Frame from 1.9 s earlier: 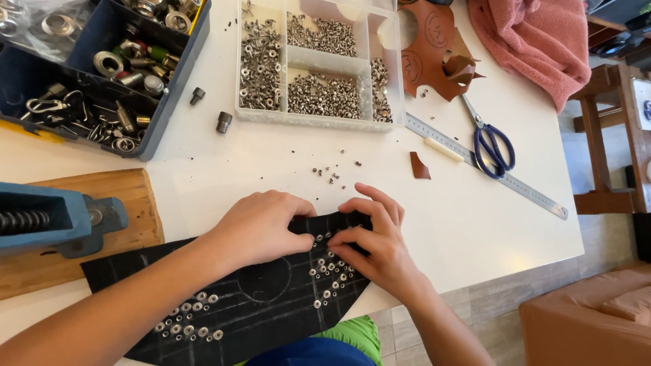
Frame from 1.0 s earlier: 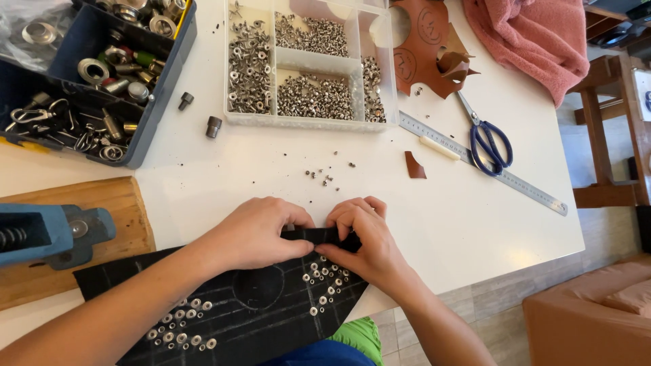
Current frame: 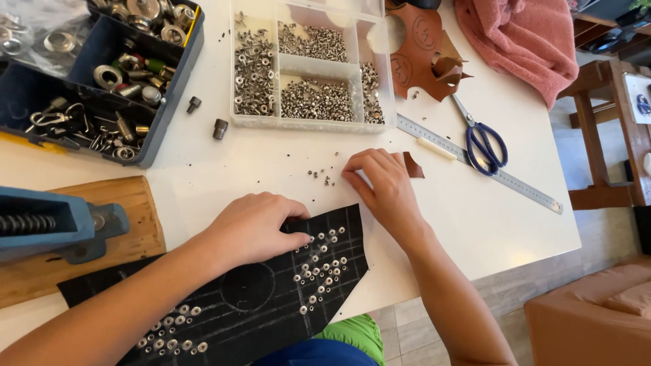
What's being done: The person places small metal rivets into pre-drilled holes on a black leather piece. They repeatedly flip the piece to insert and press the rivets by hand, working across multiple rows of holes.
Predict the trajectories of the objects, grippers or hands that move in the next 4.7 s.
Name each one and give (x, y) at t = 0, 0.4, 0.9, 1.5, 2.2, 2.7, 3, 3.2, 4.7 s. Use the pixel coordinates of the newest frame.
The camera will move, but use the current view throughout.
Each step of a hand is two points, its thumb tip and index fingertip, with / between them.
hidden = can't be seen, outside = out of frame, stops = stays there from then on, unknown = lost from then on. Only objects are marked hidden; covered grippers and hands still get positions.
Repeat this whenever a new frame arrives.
small metal rivet: (343, 173) (359, 214) (330, 238) (315, 244) (320, 244) hidden hidden hidden hidden
small metal rivet: hidden hidden hidden hidden hidden hidden hidden (344, 185) (395, 230)
left hand: (304, 234)/(306, 227) (305, 233)/(310, 226) (310, 235)/(307, 228) (312, 235)/(307, 236) (315, 239)/(309, 244) (315, 245)/(318, 243) (306, 242)/(304, 234) (306, 246)/(303, 232) (323, 243)/(317, 242)
right hand: (345, 171)/(348, 173) (357, 217)/(361, 206) (336, 242)/(333, 237) (317, 245)/(321, 242) (320, 247)/(325, 245) (323, 247)/(351, 243) (342, 214)/(347, 207) (344, 186)/(348, 180) (401, 229)/(397, 225)

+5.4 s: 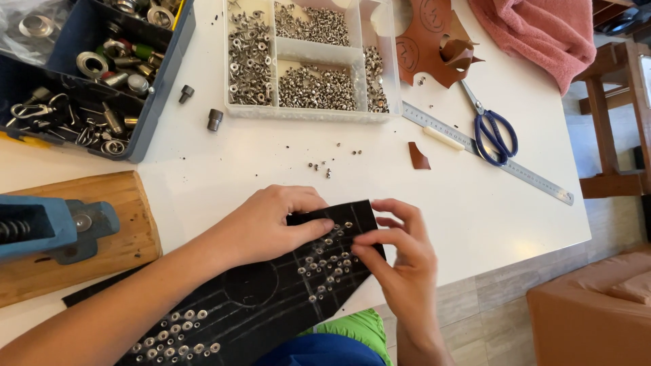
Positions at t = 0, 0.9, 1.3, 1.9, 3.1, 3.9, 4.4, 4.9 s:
black leather piece: (242, 292) (238, 292) (236, 298) (230, 299) stops
small metal rivet: hidden hidden hidden hidden (362, 178) (322, 241) hidden hidden
left hand: (330, 224)/(333, 229) (327, 226)/(328, 226) (321, 225)/(323, 228) (315, 242)/(308, 230) (314, 233)/(309, 226) (318, 233)/(305, 235) (319, 236)/(307, 240) (318, 238)/(310, 240)
right hand: (355, 243)/(359, 241) (345, 230)/(365, 218) (337, 230)/(366, 211) (362, 180)/(360, 169) (364, 177)/(365, 174) (326, 241)/(351, 236) (328, 246)/(354, 212) (328, 248)/(346, 206)

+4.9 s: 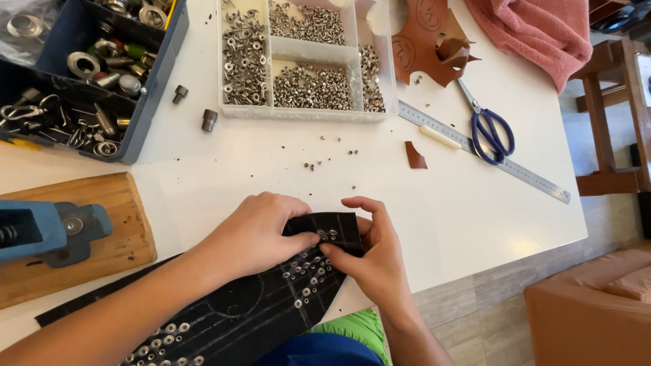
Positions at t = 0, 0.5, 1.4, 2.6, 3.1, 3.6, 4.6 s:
black leather piece: (226, 299) (221, 299) (221, 324) (219, 303) (221, 302) (222, 302) (285, 267)
small metal rivet: hidden hidden (328, 177) (302, 256) hidden hidden hidden
left hand: (314, 238)/(307, 240) (304, 241)/(297, 228) (304, 283)/(312, 262) (302, 239)/(292, 244) (306, 237)/(299, 245) (308, 243)/(302, 245) (271, 348)/(268, 300)
right hand: (324, 248)/(342, 206) (318, 253)/(329, 215) (329, 178)/(331, 174) (305, 254)/(308, 256) (309, 255)/(351, 206) (310, 254)/(344, 187) (402, 260)/(392, 257)

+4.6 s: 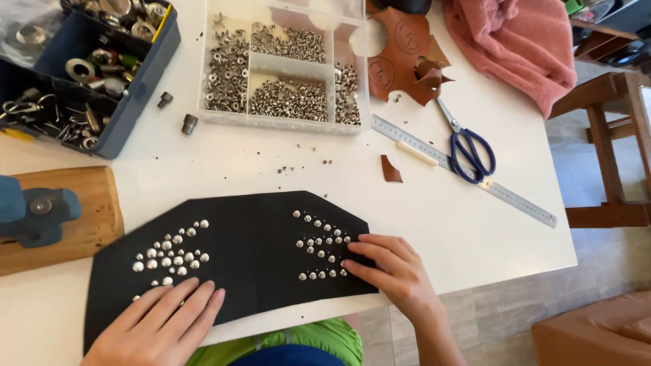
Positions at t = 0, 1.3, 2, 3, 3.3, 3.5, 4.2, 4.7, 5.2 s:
small metal rivet cap: hidden (326, 159) (329, 177) (317, 249) (316, 247) (314, 247) hidden hidden hidden
left hand: (210, 339)/(218, 293) (309, 339)/(315, 300) (291, 329)/(316, 302) (291, 326)/(313, 300) (286, 322)/(314, 302) (288, 319)/(313, 301) (295, 335)/(309, 309) (307, 322)/(312, 300) (304, 313)/(307, 292)
right hand: (356, 265)/(346, 260) (331, 162)/(328, 153) (331, 176)/(332, 175) (318, 250)/(322, 252) (319, 250)/(320, 252) (314, 251)/(317, 251) (325, 249)/(317, 237) (293, 159)/(291, 149) (288, 188)/(298, 184)

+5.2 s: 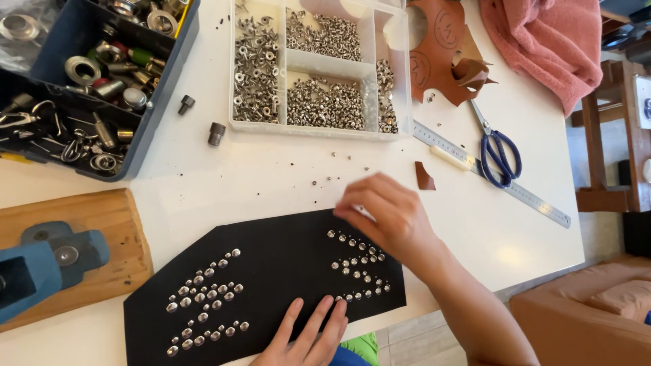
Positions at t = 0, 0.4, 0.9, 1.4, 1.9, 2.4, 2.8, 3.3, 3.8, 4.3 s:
small metal rivet cap: (335, 211) (338, 231) (340, 232) hidden hidden hidden hidden hidden hidden hidden
small metal rivet cap: (366, 169) (366, 169) (366, 169) (366, 169) (357, 217) (355, 233) (352, 232) hidden hidden hidden
small metal rivet cap: hidden hidden hidden hidden hidden hidden hidden hidden (321, 185) (365, 237)
right hand: (331, 211)/(343, 207) (339, 229)/(343, 229) (341, 237)/(344, 232) (375, 183)/(379, 169) (358, 222)/(359, 220) (354, 235)/(362, 241) (364, 254)/(353, 238) (355, 158)/(340, 153) (320, 186)/(324, 187) (366, 240)/(369, 242)

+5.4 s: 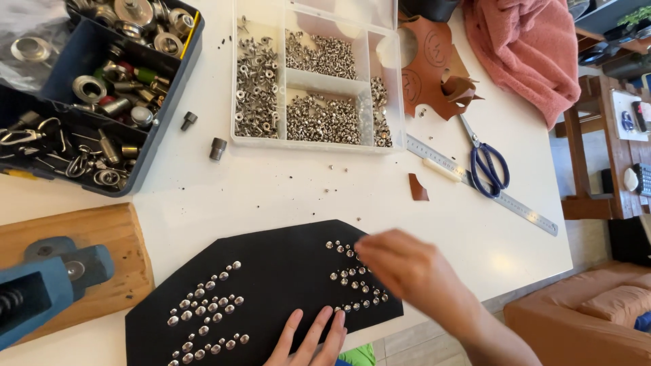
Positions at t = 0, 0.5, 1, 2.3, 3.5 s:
small metal rivet cap: hidden (338, 201) (372, 257) hidden hidden
right hand: (364, 263)/(354, 250) (337, 202)/(340, 202) (372, 256)/(375, 256) (366, 204)/(369, 203) (384, 251)/(380, 238)

